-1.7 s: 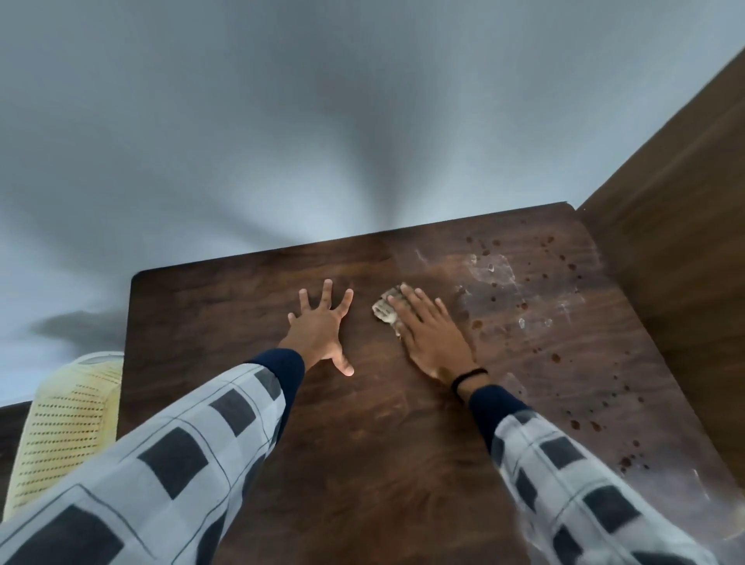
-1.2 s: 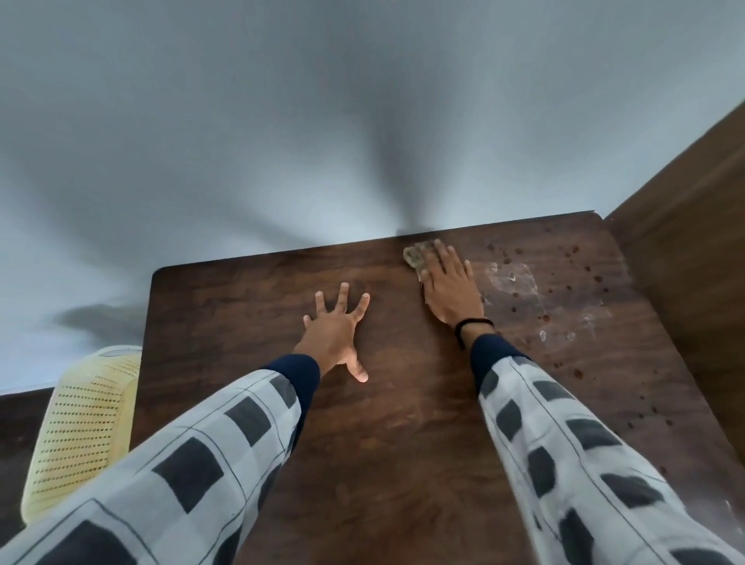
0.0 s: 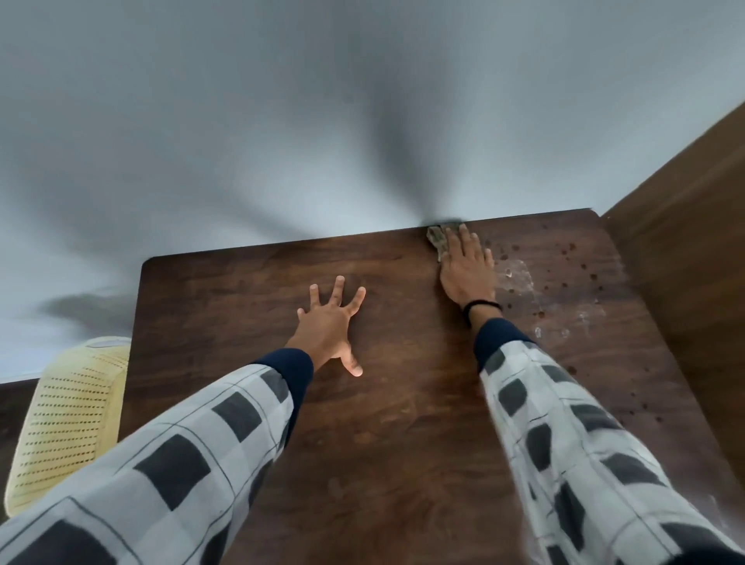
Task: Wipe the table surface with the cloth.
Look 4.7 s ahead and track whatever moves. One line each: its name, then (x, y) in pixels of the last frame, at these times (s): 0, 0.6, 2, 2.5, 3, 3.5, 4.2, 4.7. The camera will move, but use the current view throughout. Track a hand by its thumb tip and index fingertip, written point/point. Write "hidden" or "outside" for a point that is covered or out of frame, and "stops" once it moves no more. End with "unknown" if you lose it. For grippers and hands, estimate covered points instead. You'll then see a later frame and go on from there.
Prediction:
small beige checked cloth: (441, 238) (423, 301) (480, 335) (441, 407) (459, 429) (506, 413) (484, 481) (522, 473)
right hand: (449, 253)/(453, 229) (436, 319)/(431, 290) (486, 361)/(493, 329) (457, 435)/(455, 395) (477, 456)/(469, 416) (517, 445)/(519, 406) (500, 514)/(497, 469) (532, 507)/(537, 466)

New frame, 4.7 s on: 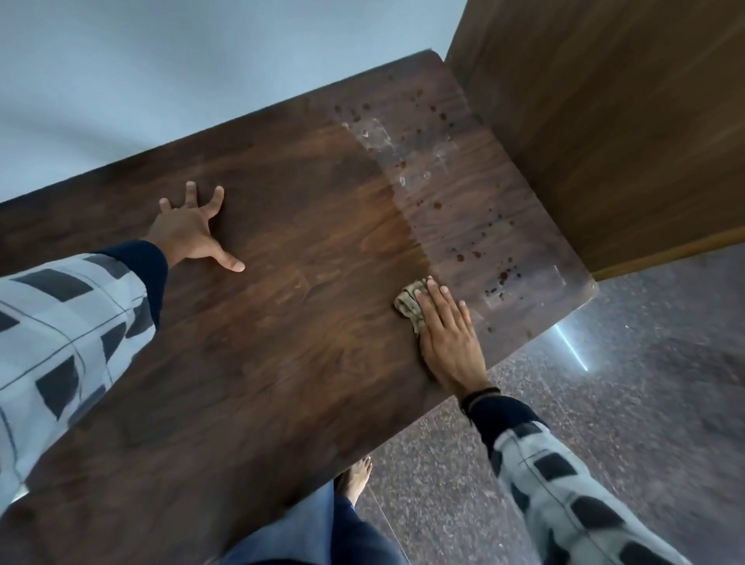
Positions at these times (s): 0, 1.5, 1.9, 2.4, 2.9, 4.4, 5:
small beige checked cloth: (411, 301) (421, 302) (401, 272) (398, 224) (393, 197) (352, 187) (353, 139)
left hand: (243, 277)/(224, 189) (243, 276)/(224, 189) (243, 277)/(223, 187) (244, 275)/(221, 185) (244, 274)/(219, 190) (320, 236)/(291, 153) (319, 236)/(291, 150)
right hand: (423, 323)/(421, 291) (436, 321)/(428, 288) (418, 293)/(407, 261) (412, 239)/(405, 211) (405, 216)/(402, 185) (370, 197)/(356, 171) (367, 151)/(360, 125)

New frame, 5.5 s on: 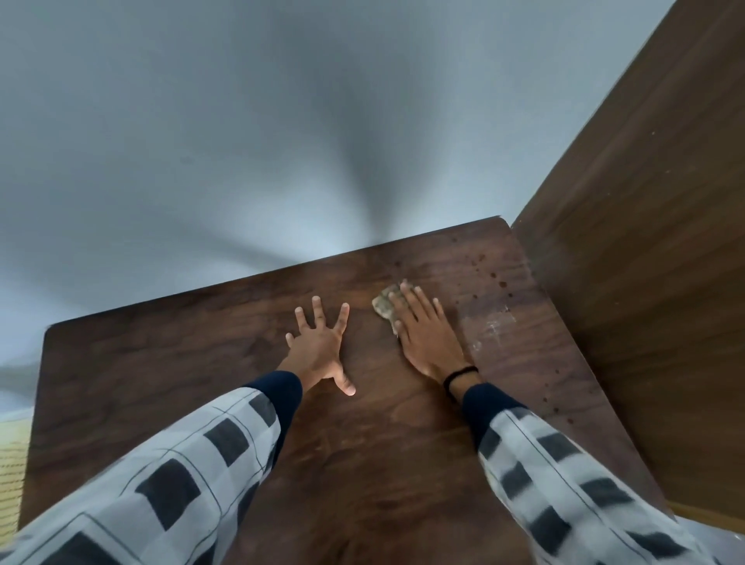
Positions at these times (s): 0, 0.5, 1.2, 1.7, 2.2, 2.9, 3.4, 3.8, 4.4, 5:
small beige checked cloth: (388, 303) (378, 278) (362, 278) (402, 267) (426, 261) (410, 265) (332, 274) (432, 241) (476, 227) (484, 223)
right hand: (402, 319)/(397, 290) (392, 290)/(387, 264) (376, 294)/(370, 268) (416, 280)/(411, 257) (438, 278)/(436, 254) (419, 280)/(421, 254) (346, 285)/(334, 261) (444, 252)/(443, 234) (484, 239)/(487, 221) (489, 238)/(497, 217)

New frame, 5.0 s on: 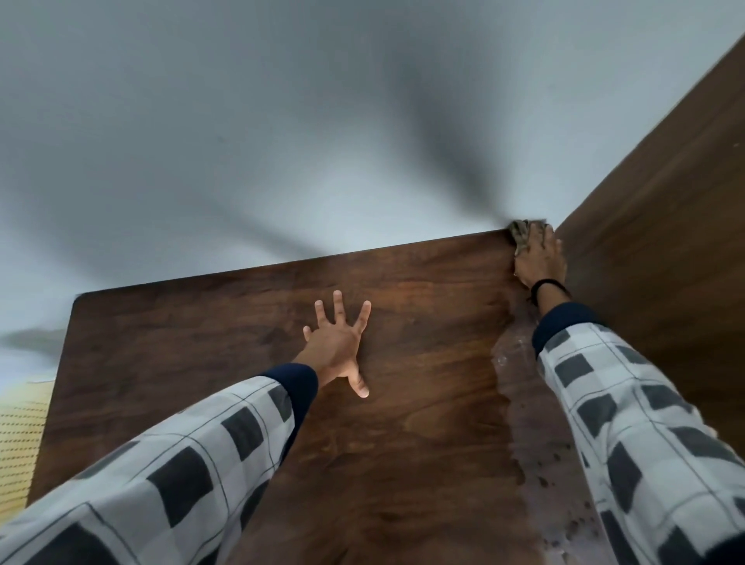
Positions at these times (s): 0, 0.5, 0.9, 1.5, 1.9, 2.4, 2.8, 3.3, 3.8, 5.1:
small beige checked cloth: (523, 232) (474, 262) (439, 292) (461, 305) (469, 309) (483, 317) (491, 351) (458, 419) (477, 436) (507, 445)
left hand: (363, 399)/(367, 302) (364, 398)/(367, 301) (364, 400)/(367, 302) (365, 400)/(367, 301) (364, 399)/(367, 301) (364, 401)/(368, 302) (364, 403)/(368, 302) (365, 403)/(368, 303) (367, 408)/(371, 306) (440, 536)/(441, 408)
right hand: (526, 248)/(538, 226) (483, 280)/(487, 252) (449, 313)/(449, 283) (474, 324)/(469, 296) (483, 329)/(476, 302) (491, 342)/(495, 312) (497, 378)/(504, 346) (471, 448)/(470, 408) (493, 465)/(486, 425) (518, 477)/(518, 436)

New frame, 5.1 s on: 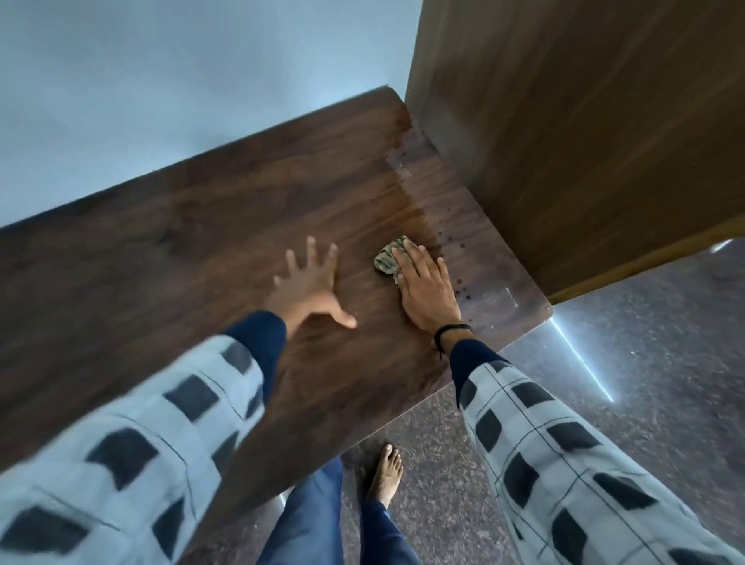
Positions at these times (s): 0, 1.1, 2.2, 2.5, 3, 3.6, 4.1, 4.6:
small beige checked cloth: (391, 257) (409, 300) (419, 334) (422, 312) (419, 307) (408, 307) (413, 320) (425, 319)
left hand: (351, 331)/(332, 247) (356, 347)/(340, 258) stops
right hand: (403, 277)/(398, 248) (422, 322)/(418, 291) (435, 357)/(427, 325) (436, 331)/(429, 300) (433, 325)/(426, 295) (420, 330)/(415, 299) (430, 337)/(417, 307) (443, 338)/(431, 308)

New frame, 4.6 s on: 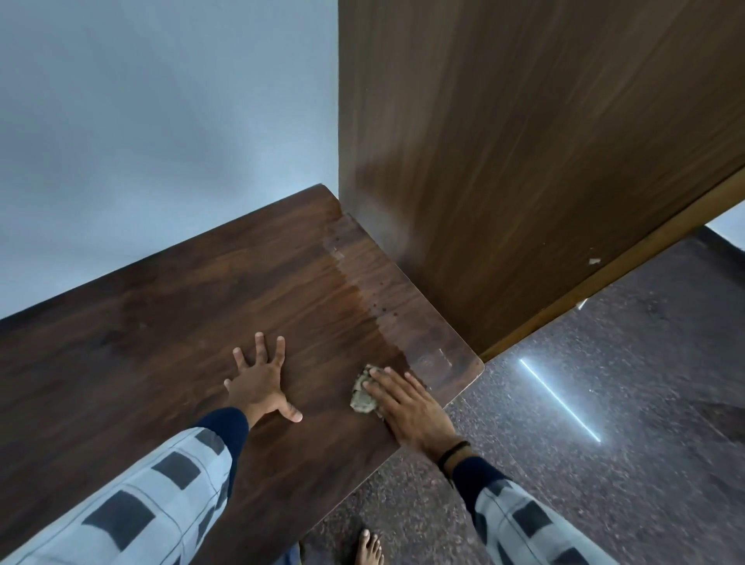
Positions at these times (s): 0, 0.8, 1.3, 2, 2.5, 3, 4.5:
small beige checked cloth: (365, 391) (376, 385) (357, 357) (350, 285) (337, 269) (326, 259) (317, 238)
left hand: (299, 425)/(280, 338) (299, 426)/(279, 338) (300, 426)/(280, 338) (298, 425)/(277, 338) (307, 407)/(275, 329) (297, 315)/(270, 252) (296, 316)/(273, 253)
right hand: (384, 409)/(370, 379) (392, 404)/(381, 374) (372, 372)/(360, 345) (359, 301)/(356, 277) (348, 282)/(342, 260) (338, 270)/(331, 249) (328, 251)/(324, 230)

